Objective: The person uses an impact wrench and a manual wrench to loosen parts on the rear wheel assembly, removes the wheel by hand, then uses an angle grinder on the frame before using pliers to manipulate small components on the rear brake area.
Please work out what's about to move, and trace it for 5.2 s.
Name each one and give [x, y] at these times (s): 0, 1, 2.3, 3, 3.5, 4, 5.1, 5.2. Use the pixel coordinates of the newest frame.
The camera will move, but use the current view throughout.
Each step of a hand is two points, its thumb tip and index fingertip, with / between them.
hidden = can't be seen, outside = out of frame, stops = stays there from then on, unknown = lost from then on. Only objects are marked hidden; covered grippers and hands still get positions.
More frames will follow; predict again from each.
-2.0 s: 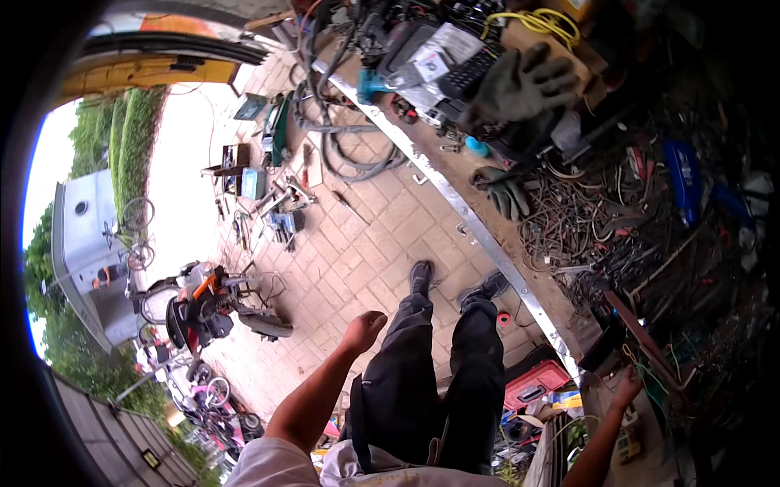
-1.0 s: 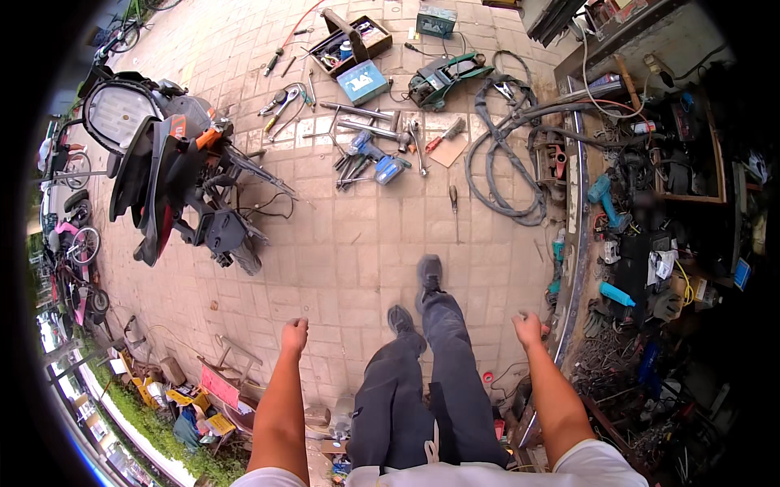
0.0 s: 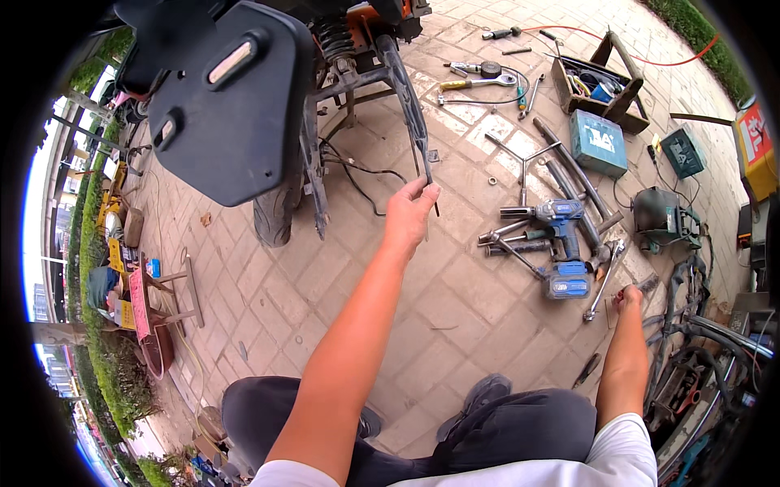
red-handled wire brush: [635, 291] [395, 177] [611, 288] [605, 304] stops
green-handled hand tool: hidden hidden hidden hidden [587, 284] [578, 258] [399, 202] [405, 203]
left hand: [436, 187]/[426, 181] [440, 209]/[455, 210] [441, 177]/[436, 165] [422, 182]/[414, 164] [415, 186]/[406, 167] [432, 189]/[427, 176] [435, 178]/[445, 169] [441, 178]/[452, 168]
right hand: [628, 287]/[625, 286] [418, 198]/[425, 188] [607, 304]/[613, 304] [554, 276]/[562, 265] [580, 292]/[585, 277] [590, 276]/[587, 257] [421, 210]/[436, 188] [428, 210]/[442, 187]

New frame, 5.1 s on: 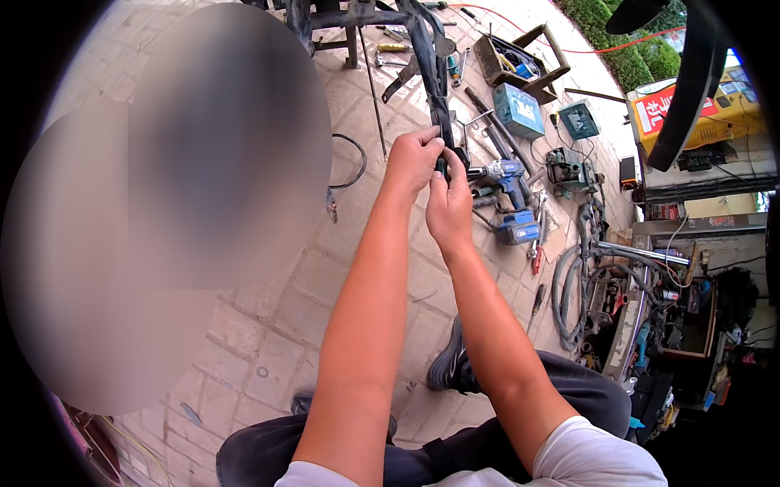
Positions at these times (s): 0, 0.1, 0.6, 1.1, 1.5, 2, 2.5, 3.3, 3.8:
green-handled hand tool: [441, 166] [450, 167] [510, 237] [538, 236] [538, 236] hidden hidden hidden hidden
left hand: [438, 142]/[438, 133] [444, 143]/[444, 133] [441, 142]/[421, 119] [408, 138]/[389, 118] [499, 264]/[446, 251] [659, 322]/[619, 319] [683, 327]/[670, 321] [664, 402]/[658, 385] [655, 429]/[646, 417]
right hand: [435, 176]/[443, 153] [441, 175]/[451, 152] [487, 229]/[503, 224] [530, 179]/[533, 172] [586, 385]/[581, 384] [594, 414]/[577, 416] outside outside outside

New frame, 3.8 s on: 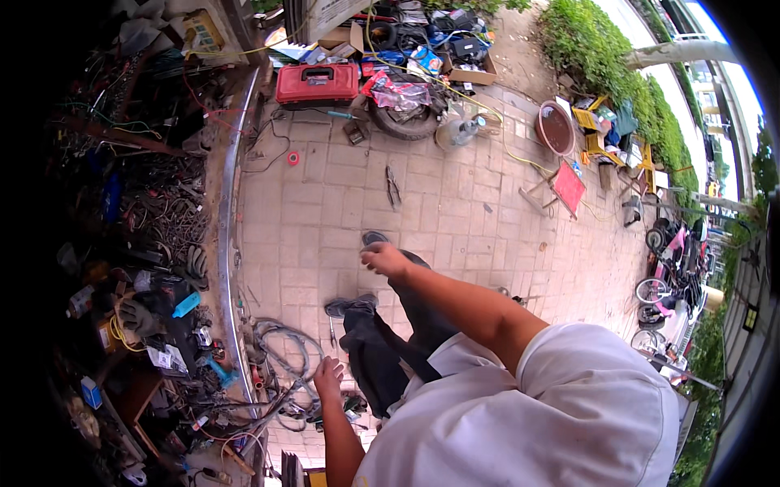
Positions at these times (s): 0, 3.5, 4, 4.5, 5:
right hand: [362, 259]/[361, 261] outside outside outside [437, 429]/[429, 432]

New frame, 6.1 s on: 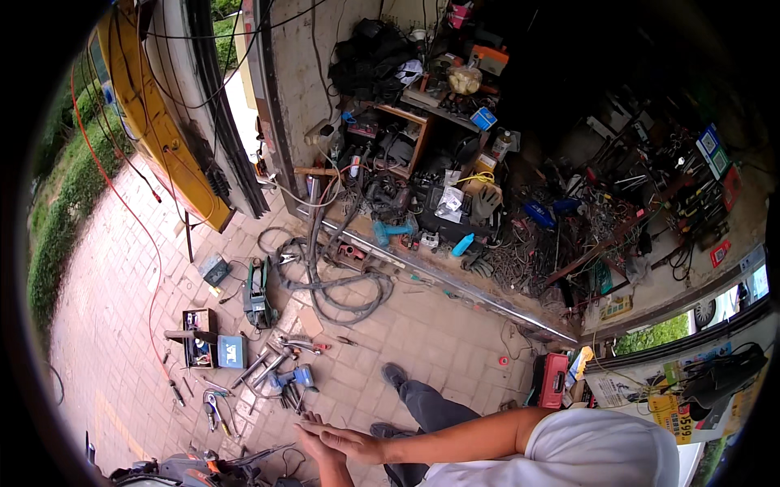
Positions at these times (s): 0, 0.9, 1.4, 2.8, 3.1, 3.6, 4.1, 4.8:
teal cordless angle grinder: hidden hidden hidden [425, 279] [395, 332] [350, 455] [320, 472] [310, 471]
left hand: [297, 427]/[307, 412] [320, 342]/[325, 337] [338, 381]/[355, 381] [395, 407]/[401, 410] [387, 416]/[392, 418] [347, 453]/[350, 452] [310, 460]/[307, 461] [301, 456]/[299, 457]
right hand: [320, 437]/[301, 426] [318, 331]/[298, 340] [391, 381]/[396, 378] [433, 297]/[440, 287] [412, 347]/[416, 341] [384, 456]/[381, 440] [342, 469]/[334, 456] [330, 465]/[329, 455]

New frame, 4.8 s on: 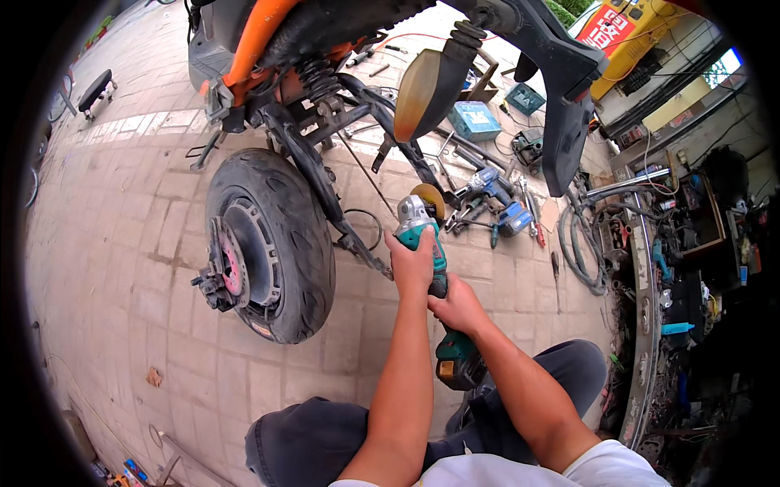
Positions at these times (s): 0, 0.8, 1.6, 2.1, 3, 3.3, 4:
teal cordless angle grinder: [429, 250] [423, 246] [418, 240] [420, 238] [421, 239] [420, 240] [427, 234]
left hand: [430, 228]/[392, 232] [427, 208]/[399, 202] [422, 211]/[403, 199] [426, 210]/[395, 192] [429, 209]/[403, 193] [426, 209]/[405, 195] [428, 202]/[410, 198]
right hand: [422, 297]/[438, 290] [408, 278]/[430, 275] [401, 271]/[422, 271] [403, 268]/[421, 269] [405, 269]/[424, 269] [405, 269]/[423, 269] [418, 264]/[439, 265]

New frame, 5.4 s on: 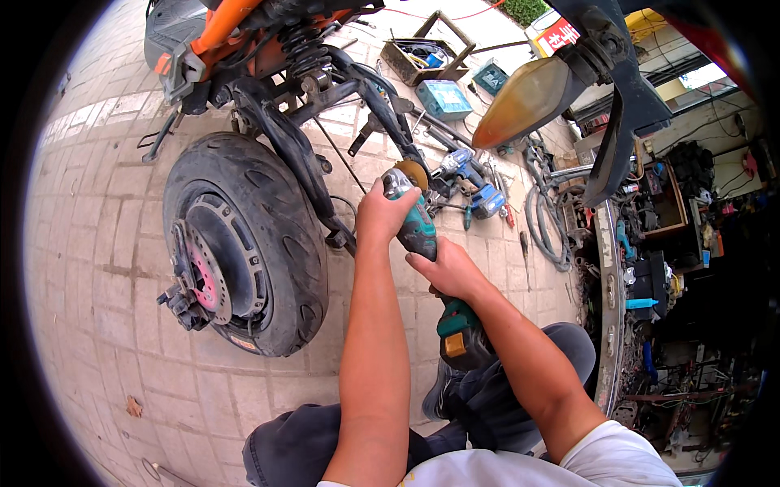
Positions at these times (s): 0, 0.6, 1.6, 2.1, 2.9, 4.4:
left hand: [415, 193]/[393, 188] [419, 194]/[398, 188] [418, 195]/[394, 189] [419, 193]/[394, 186] [416, 195]/[372, 173] [414, 191]/[375, 173]
right hand: [411, 258]/[428, 261] [414, 260]/[432, 263] [411, 261]/[429, 264] [410, 261]/[428, 264] [394, 255]/[398, 260] [403, 253]/[410, 258]

